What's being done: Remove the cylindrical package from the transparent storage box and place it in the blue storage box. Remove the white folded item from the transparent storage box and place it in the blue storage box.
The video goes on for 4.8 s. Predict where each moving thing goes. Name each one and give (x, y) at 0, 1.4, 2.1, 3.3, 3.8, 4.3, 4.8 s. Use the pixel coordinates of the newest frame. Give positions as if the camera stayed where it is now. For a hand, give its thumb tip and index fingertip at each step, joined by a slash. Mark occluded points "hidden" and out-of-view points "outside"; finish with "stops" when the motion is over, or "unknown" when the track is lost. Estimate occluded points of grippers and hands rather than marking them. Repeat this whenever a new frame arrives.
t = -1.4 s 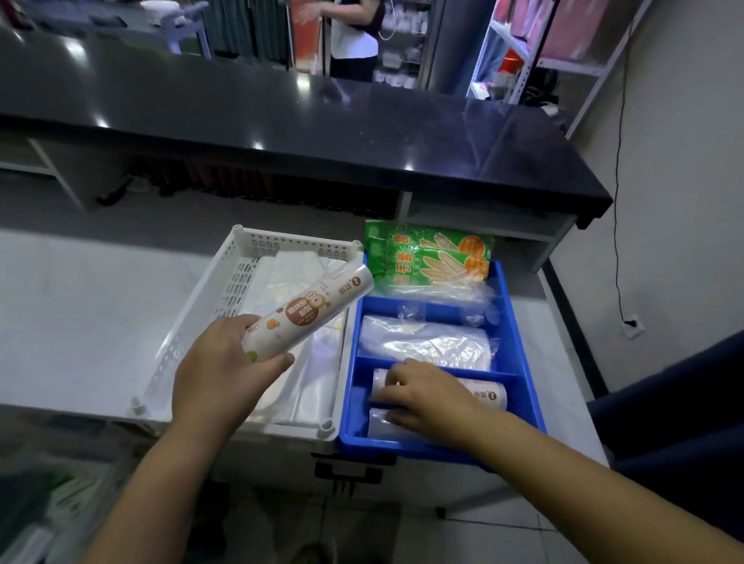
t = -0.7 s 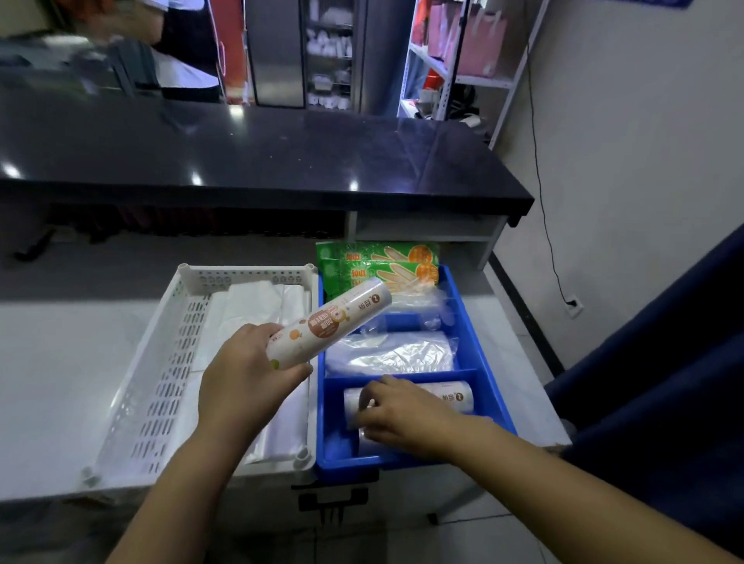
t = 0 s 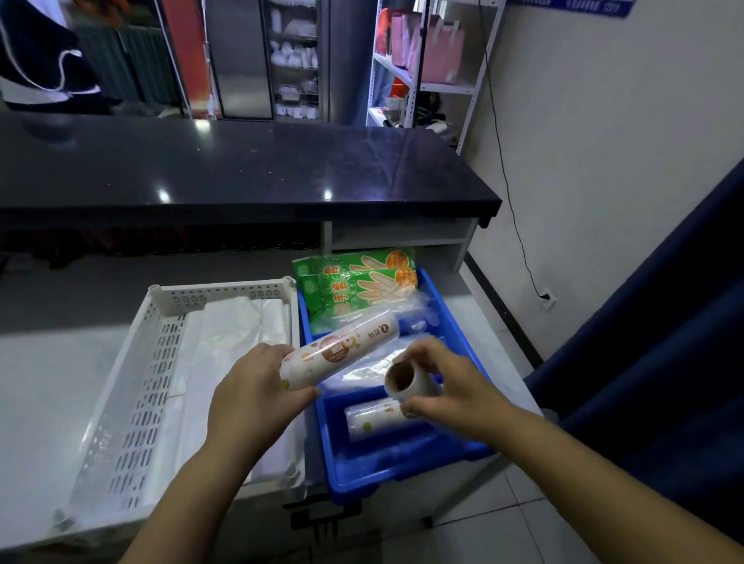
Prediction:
white printed cylindrical package: (339, 349) (398, 405) (445, 388) hidden hidden hidden hidden
clear cling film roll: (413, 381) (417, 345) (407, 420) hidden hidden hidden hidden
left hand: (318, 391)/(302, 360) (359, 424)/(360, 390) (297, 389)/(300, 368) outside outside outside outside
right hand: (401, 408)/(399, 369) (397, 364)/(404, 322) (347, 416)/(335, 388) outside outside outside outside

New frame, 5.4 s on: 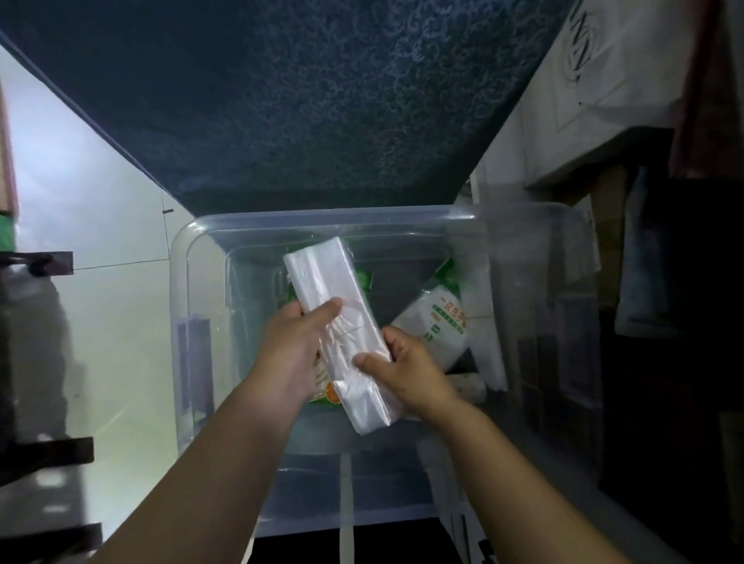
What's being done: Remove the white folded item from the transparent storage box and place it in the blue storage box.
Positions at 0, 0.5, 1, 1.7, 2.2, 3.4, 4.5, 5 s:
folded white plastic bags: (343, 334) (324, 315) (305, 331) hidden hidden hidden hidden hidden
left hand: (340, 300)/(338, 304) (330, 299)/(320, 284) (310, 321)/(305, 300) unknown
right hand: (351, 358)/(357, 355) (469, 322)/(485, 296) (472, 330)/(467, 310) unknown

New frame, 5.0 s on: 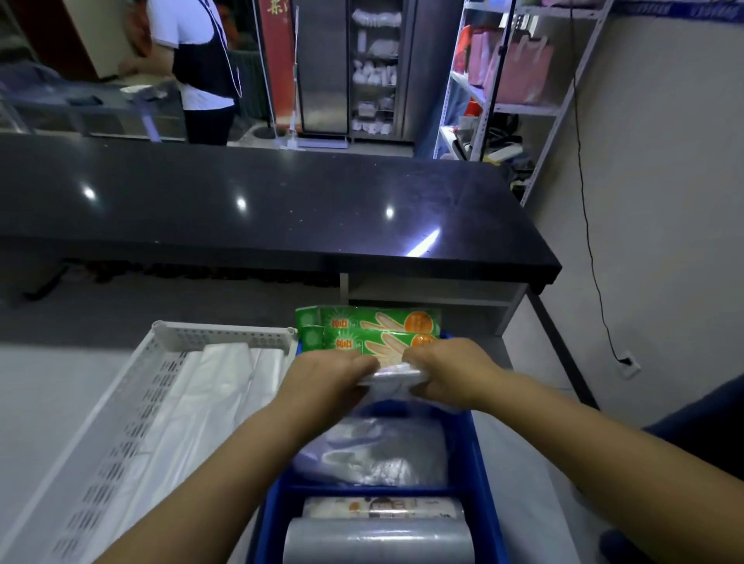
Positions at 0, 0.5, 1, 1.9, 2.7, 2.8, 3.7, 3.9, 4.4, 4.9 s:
folded white plastic bags: (393, 379) (421, 353) (438, 344) (368, 432) (387, 433) (392, 434) (376, 437) (376, 436) (369, 437) (366, 455)
left hand: (359, 400)/(365, 382) (360, 404)/(361, 393) (363, 464)/(373, 421) (353, 506)/(357, 485) (357, 435)/(357, 418) (359, 432)/(358, 404) (349, 418)/(344, 397) (351, 424)/(359, 397) (334, 472)/(341, 428) (251, 493)/(250, 452)
right hand: (403, 386)/(407, 374) (447, 360)/(457, 353) (462, 356)/(474, 352) (391, 437)/(393, 424) (411, 405)/(404, 400) (413, 400)/(414, 397) (399, 449)/(397, 423) (401, 445)/(398, 423) (399, 449)/(387, 423) (338, 427)/(342, 426)

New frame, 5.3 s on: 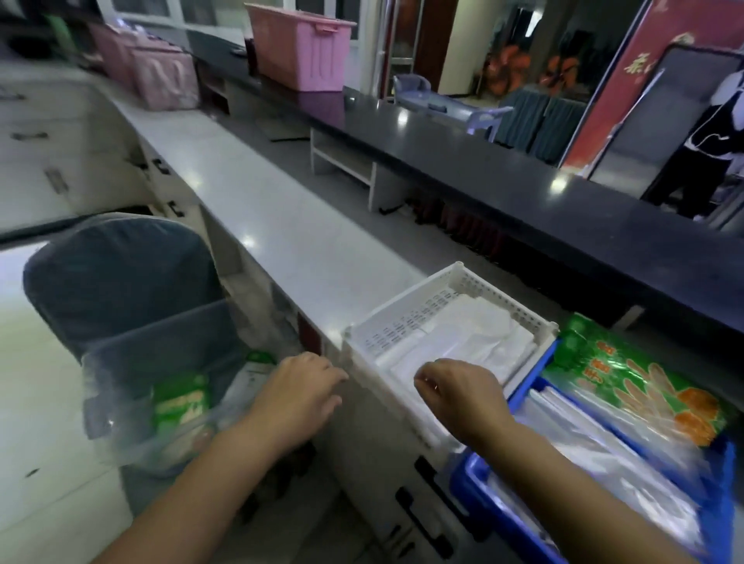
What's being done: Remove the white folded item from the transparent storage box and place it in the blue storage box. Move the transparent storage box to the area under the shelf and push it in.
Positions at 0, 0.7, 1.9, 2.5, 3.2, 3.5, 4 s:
transparent storage box: (192, 384) (192, 384) (196, 381) (176, 405) outside outside outside
left hand: (344, 394)/(350, 369) (75, 394)/(96, 376) (150, 311)/(167, 305) (153, 327)/(152, 323) (84, 547)/(92, 528) outside outside
right hand: (419, 375)/(420, 386) (173, 393)/(179, 403) (195, 390)/(214, 389) (168, 425)/(170, 435) outside unknown

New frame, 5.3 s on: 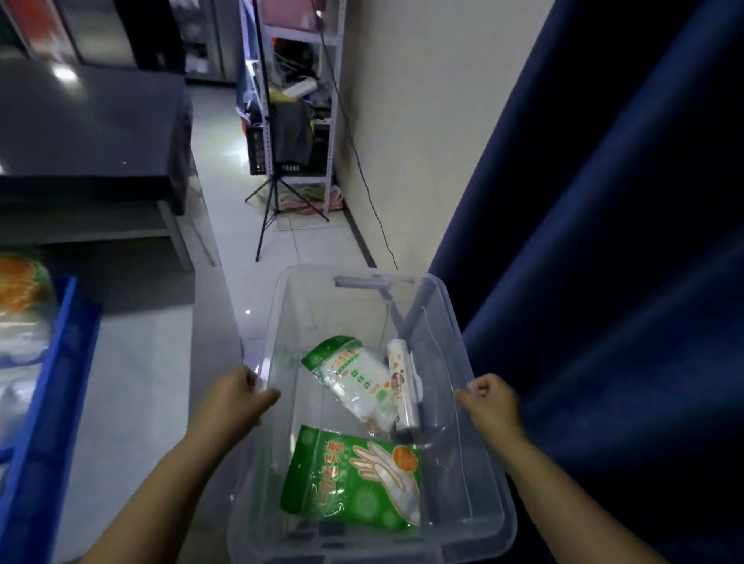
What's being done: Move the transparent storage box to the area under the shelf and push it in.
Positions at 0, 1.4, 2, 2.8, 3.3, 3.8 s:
transparent storage box: (370, 419) (316, 177) (263, 130) (178, 94) (103, 71) (105, 57)
left hand: (278, 390)/(258, 396) (267, 175)/(261, 174) (217, 130)/(212, 130) (137, 97)/(133, 97) (45, 65)/(40, 66) (60, 47)/(52, 44)
right hand: (458, 395)/(469, 396) (351, 167)/(356, 165) (297, 121)/(302, 116) (200, 85)/(204, 81) (137, 66)/(140, 60) (144, 58)/(146, 56)

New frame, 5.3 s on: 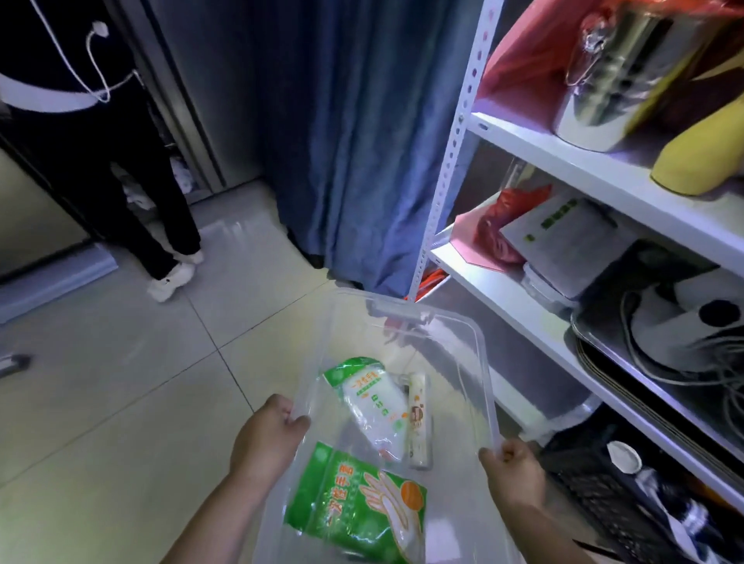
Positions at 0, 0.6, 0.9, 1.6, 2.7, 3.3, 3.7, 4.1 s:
transparent storage box: (389, 436) (406, 369) (411, 361) (400, 413) (398, 422) stops
transparent box lid: (564, 419) (564, 419) (564, 419) (564, 419) (564, 419) (496, 386) (428, 405) (403, 424)
left hand: (304, 415)/(293, 417) (353, 327)/(350, 324) (373, 316)/(372, 312) (364, 377)/(364, 374) (419, 379)/(427, 372) (457, 378)/(462, 369) (383, 388)/(388, 373) (340, 406)/(349, 393)
right hand: (483, 452)/(494, 461) (469, 408)/(473, 412) (465, 405)/(467, 407) (445, 456)/(447, 458) (539, 424)/(552, 433) (448, 406)/(464, 405) (450, 451)/(465, 454) (409, 488)/(419, 495)

